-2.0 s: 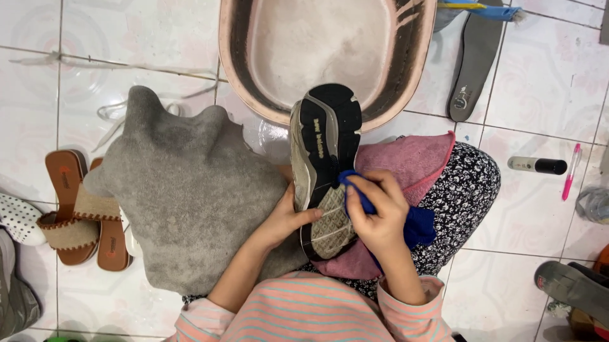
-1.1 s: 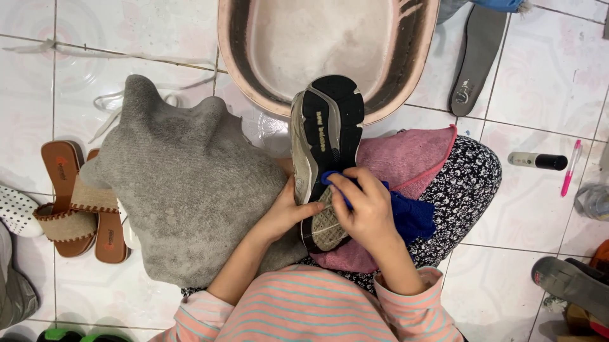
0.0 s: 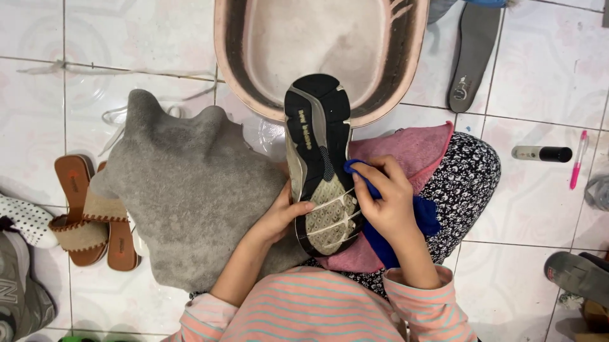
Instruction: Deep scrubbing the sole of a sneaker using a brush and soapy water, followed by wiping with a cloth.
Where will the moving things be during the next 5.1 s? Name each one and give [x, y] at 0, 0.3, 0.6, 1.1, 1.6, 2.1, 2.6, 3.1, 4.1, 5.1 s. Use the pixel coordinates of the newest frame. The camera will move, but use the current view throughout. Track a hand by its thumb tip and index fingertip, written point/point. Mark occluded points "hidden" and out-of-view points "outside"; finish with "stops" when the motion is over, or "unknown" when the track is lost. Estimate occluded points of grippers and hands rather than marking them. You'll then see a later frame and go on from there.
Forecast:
blue cloth: [417, 219] [415, 217] [409, 211] [406, 212] [390, 246] [404, 212] [398, 229] [405, 213] [395, 218] [396, 223]
left hand: [319, 207]/[301, 170] [316, 197]/[297, 170] [303, 172]/[296, 169] [306, 169]/[298, 166] [305, 171]/[298, 168] [304, 170]/[297, 167] [306, 170]/[298, 168] [308, 170]/[298, 169] [309, 167]/[300, 168] [305, 183]/[310, 171]
right hand: [357, 172]/[351, 167] [343, 190]/[337, 181] [329, 199]/[320, 193] [328, 207]/[314, 200] [343, 184]/[334, 176] [325, 208]/[317, 199] [330, 194]/[325, 185] [322, 199]/[322, 196] [312, 208]/[300, 201] [322, 215]/[314, 202]

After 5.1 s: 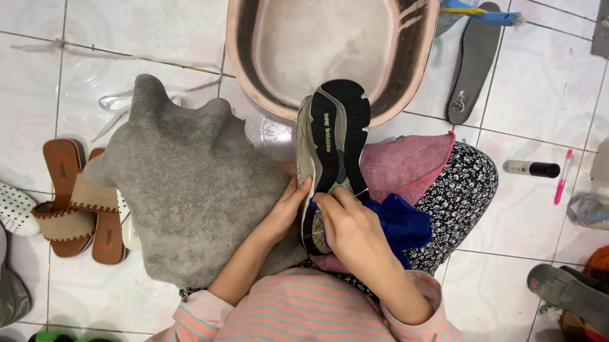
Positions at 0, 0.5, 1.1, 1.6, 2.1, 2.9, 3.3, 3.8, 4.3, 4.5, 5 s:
grey New Balance sneaker: [331, 164] [331, 161] [325, 161] [327, 160] [327, 162] [327, 162] [327, 159] [302, 159] [298, 151] [294, 141] [293, 130]
blue cloth: [400, 224] [401, 220] [392, 222] [390, 222] [387, 226] [406, 220] [407, 220] [440, 283] [366, 235] [393, 243] [381, 232]
left hand: [308, 181]/[311, 170] [312, 170]/[300, 169] [308, 167]/[297, 166] [310, 168]/[298, 165] [307, 168]/[295, 167] [306, 170]/[297, 167] [298, 174]/[297, 169] [274, 174]/[296, 170] [271, 168]/[291, 162] [267, 164]/[287, 153] [264, 145]/[289, 140]
right hand: [326, 212]/[319, 199] [322, 204]/[318, 194] [334, 197]/[322, 192] [314, 210]/[308, 207] [303, 227]/[300, 222] [350, 196]/[349, 197] [347, 210]/[345, 201] [600, 281]/[594, 261] [348, 219]/[362, 192] [321, 227]/[339, 193] [310, 209]/[306, 200]

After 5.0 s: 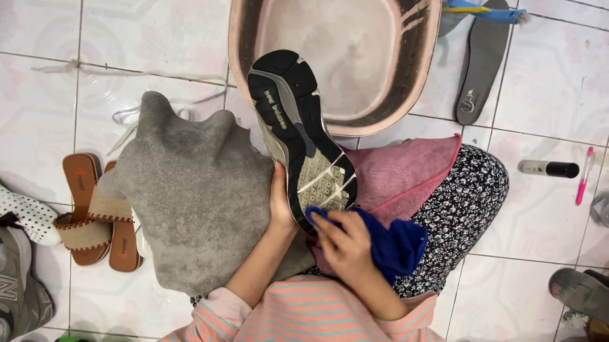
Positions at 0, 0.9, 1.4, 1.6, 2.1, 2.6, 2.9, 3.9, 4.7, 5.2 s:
grey New Balance sneaker: [300, 143] [305, 139] [306, 134] stops
blue cloth: [392, 245] [404, 245] [398, 247] [397, 246] [403, 246] [399, 245] [408, 246] [393, 242] [402, 240] [400, 248]
right hand: [318, 221]/[314, 213] [320, 211]/[314, 202] [308, 225]/[304, 219] [308, 224]/[299, 219] [321, 223]/[311, 219] [319, 222]/[302, 219] [344, 221]/[331, 213] [324, 243]/[312, 233] [344, 230]/[335, 221] [330, 224]/[325, 219]

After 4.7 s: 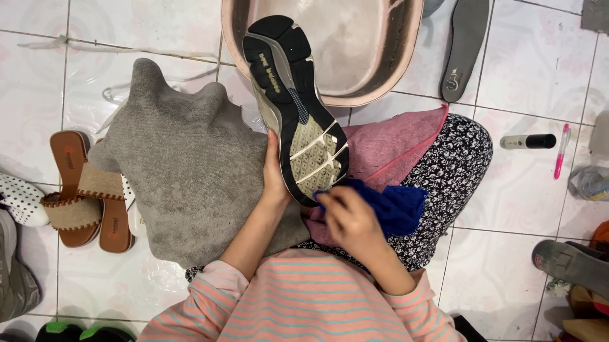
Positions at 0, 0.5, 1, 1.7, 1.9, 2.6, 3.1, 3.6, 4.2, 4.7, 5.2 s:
grey New Balance sneaker: [294, 110] [294, 109] [291, 109] [295, 109] [293, 109] [293, 112] [286, 118] [297, 124] [296, 119] [288, 136] [302, 140]
blue cloth: [390, 207] [387, 213] [384, 216] [388, 215] [396, 213] [391, 219] [404, 235] [379, 229] [365, 212] [560, 271] [502, 119]
left hand: [264, 131]/[296, 127] [264, 130]/[296, 127] [263, 129]/[294, 126] [264, 129]/[296, 126] [263, 129]/[296, 126] [262, 131]/[296, 127] [263, 141]/[291, 130] [269, 146]/[296, 137] [279, 154]/[285, 144] [293, 163]/[287, 149] [303, 184]/[285, 170]
right hand: [334, 201]/[325, 192] [320, 194]/[315, 188] [316, 203]/[312, 197] [328, 208]/[324, 202] [340, 204]/[336, 196] [327, 213]/[324, 207] [354, 205]/[351, 192] [320, 203]/[318, 178] [308, 171]/[302, 145] [592, 243]/[588, 233] [445, 223]/[453, 204]

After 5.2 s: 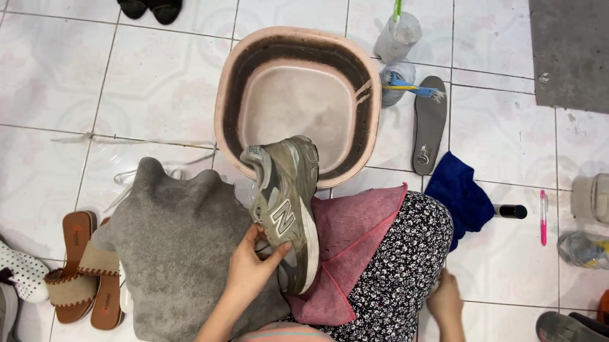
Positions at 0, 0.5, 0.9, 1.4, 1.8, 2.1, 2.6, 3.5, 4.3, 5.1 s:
grey New Balance sneaker: [285, 209] [291, 208] [301, 203] [291, 204] [277, 206] [280, 199] [278, 183] [280, 183] [287, 198] [294, 204]
green scrub brush: hidden [444, 287] [501, 214] [435, 153] [423, 101] [459, 47] [402, 82] [396, 87] [422, 83] [441, 80]
left hand: [286, 248]/[272, 236] [290, 243]/[247, 202] [302, 230]/[269, 181] [295, 211]/[260, 178] [281, 177]/[262, 170] [272, 175]/[278, 176] [276, 166]/[274, 171] [277, 165]/[273, 170] [290, 155]/[272, 154] [282, 168]/[281, 164]
right hand: [435, 286]/[441, 267] [445, 294]/[451, 291] [481, 240]/[481, 238] [427, 199]/[407, 196] [396, 148]/[401, 139] [457, 89]/[471, 67] [424, 82]/[424, 86] [414, 81]/[414, 86] [436, 99]/[441, 98] [452, 118]/[454, 102]

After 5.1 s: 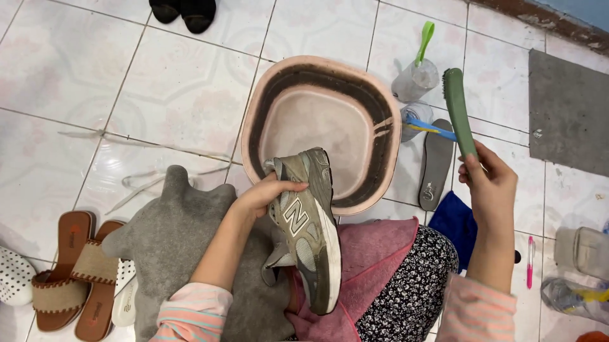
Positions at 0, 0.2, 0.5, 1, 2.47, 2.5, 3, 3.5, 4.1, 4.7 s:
grey New Balance sneaker: [306, 224] [297, 229] [300, 229] [302, 230] [308, 234] [309, 233] [306, 239] [309, 238] [309, 239] [307, 244]
green scrub brush: [461, 122] [455, 132] [422, 180] [342, 149] [351, 157] [364, 133] [336, 179] [363, 125] [342, 149] [332, 170]
left hand: [301, 188]/[295, 181] [297, 195]/[296, 185] [301, 193]/[297, 185] [309, 194]/[297, 189] [310, 199]/[307, 198] [309, 200]/[308, 198] [314, 206]/[309, 194] [312, 209]/[312, 196] [313, 209]/[313, 205] [314, 216]/[318, 201]
right hand: [467, 159]/[469, 144] [490, 176]/[494, 164] [484, 138]/[463, 154] [358, 84]/[363, 114] [371, 93]/[371, 96] [379, 87]/[375, 94] [341, 110]/[351, 134] [379, 77]/[375, 95] [335, 93]/[345, 106] [321, 102]/[335, 124]

